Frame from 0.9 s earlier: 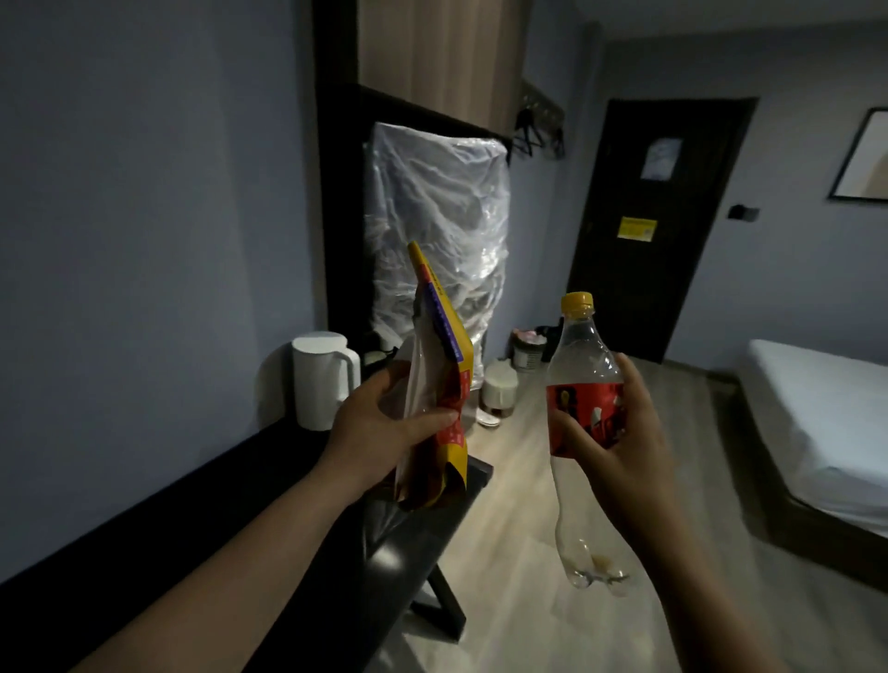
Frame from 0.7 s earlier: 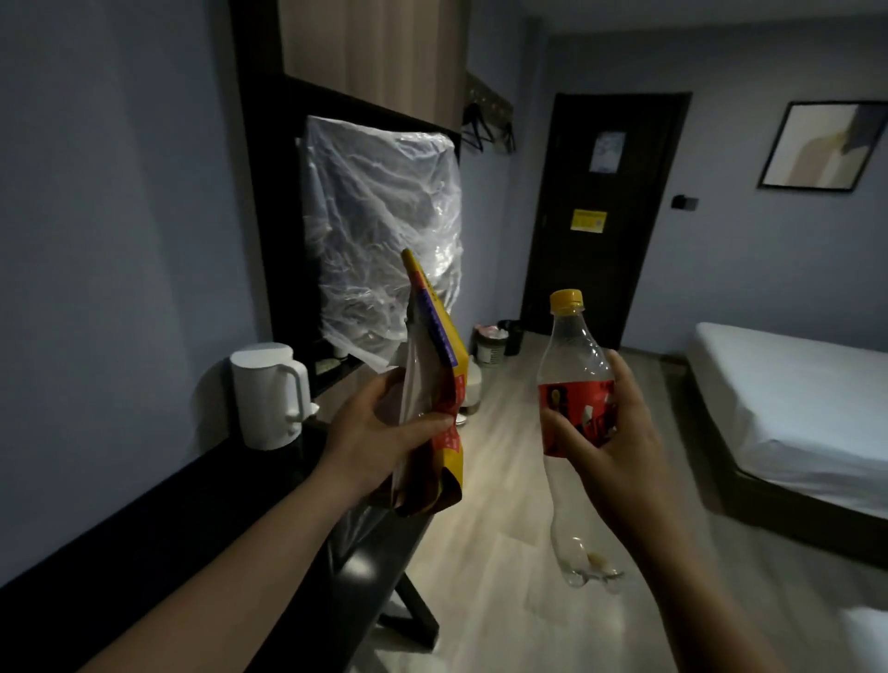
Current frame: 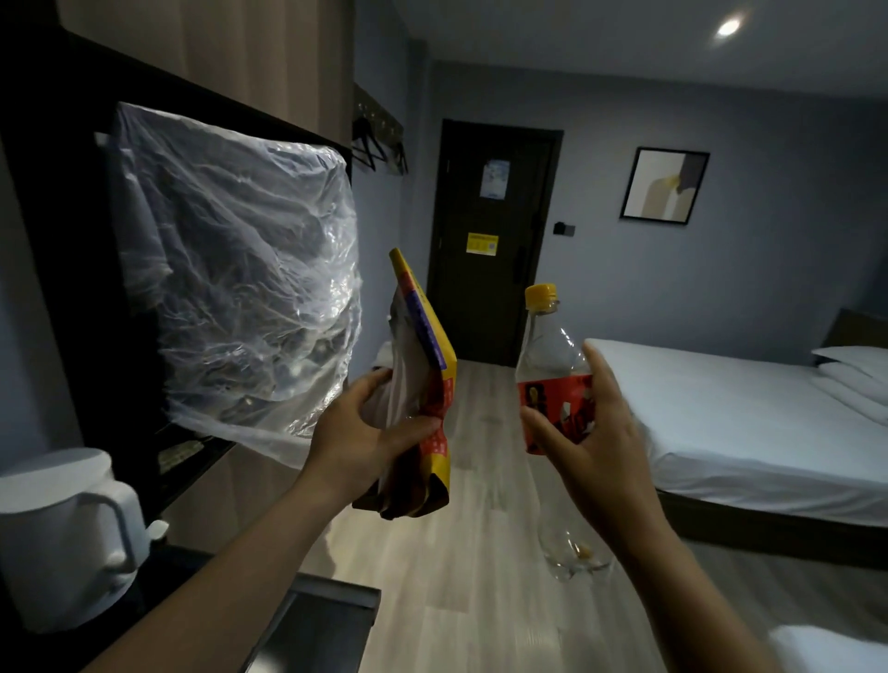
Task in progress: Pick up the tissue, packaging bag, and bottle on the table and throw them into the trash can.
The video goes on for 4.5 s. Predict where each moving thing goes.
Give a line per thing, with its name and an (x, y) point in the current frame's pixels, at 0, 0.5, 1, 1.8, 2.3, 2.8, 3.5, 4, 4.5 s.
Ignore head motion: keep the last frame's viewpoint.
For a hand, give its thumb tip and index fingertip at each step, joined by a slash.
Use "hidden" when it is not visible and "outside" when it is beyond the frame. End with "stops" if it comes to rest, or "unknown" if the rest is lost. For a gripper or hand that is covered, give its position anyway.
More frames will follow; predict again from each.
yellow snack bag with white tissue: (415, 390) (456, 340) (506, 295) (469, 275) (474, 270) (463, 271) (441, 265) (438, 270) (423, 274)
clear plastic bottle with red label and yellow cap: (559, 430) (557, 362) (583, 305) (519, 279) (517, 272) (502, 270) (473, 268) (469, 267) (453, 270)
left hand: (436, 424)/(401, 370) (473, 363)/(445, 327) (520, 311)/(495, 287) (477, 280)/(460, 268) (483, 273)/(466, 265) (469, 273)/(455, 266) (447, 268)/(440, 262) (444, 271)/(434, 269) (427, 273)/(417, 272)
right hand: (522, 418)/(586, 339) (532, 352)/(579, 301) (568, 299)/(597, 263) (508, 274)/(529, 254) (509, 267)/(525, 253) (495, 267)/(507, 255) (468, 265)/(478, 257) (465, 264)/(471, 257) (449, 268)/(454, 262)

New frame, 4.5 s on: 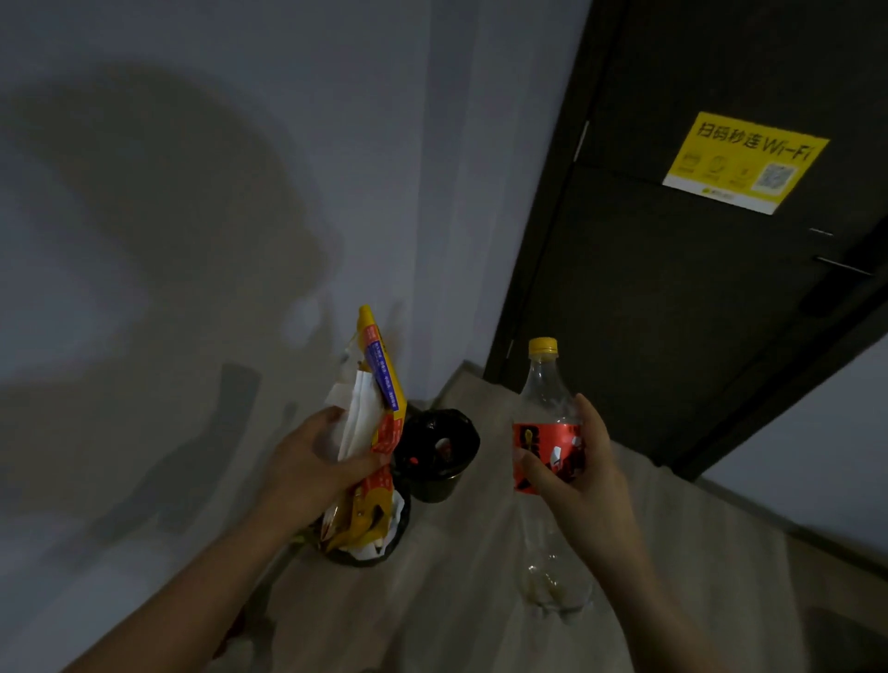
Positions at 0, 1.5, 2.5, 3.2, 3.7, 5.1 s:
yellow snack bag with white tissue: (365, 436) (359, 466) (365, 508) (368, 500) (366, 518) (362, 488)
clear plastic bottle with red label and yellow cap: (549, 472) (444, 412) (427, 473) (415, 467) (414, 476) (437, 414)
left hand: (381, 452)/(342, 403) (371, 467)/(341, 470) (386, 513)/(353, 508) (390, 515)/(375, 491) (395, 544)/(384, 513) (399, 465)/(394, 462)
right hand: (523, 458)/(577, 392) (431, 416)/(439, 387) (415, 477)/(423, 453) (402, 470)/(407, 448) (402, 477)/(410, 459) (425, 413)/(446, 402)

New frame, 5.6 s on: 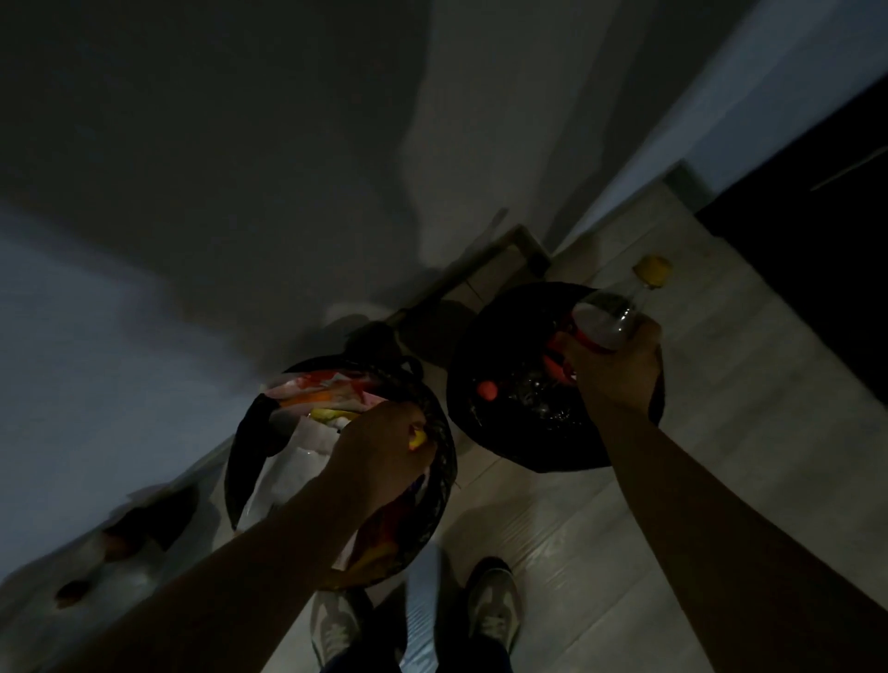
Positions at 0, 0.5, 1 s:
clear plastic bottle with red label and yellow cap: (590, 347) (566, 356) (531, 340)
right hand: (554, 330)/(623, 314) (550, 350)/(585, 335) (543, 370)/(551, 361)

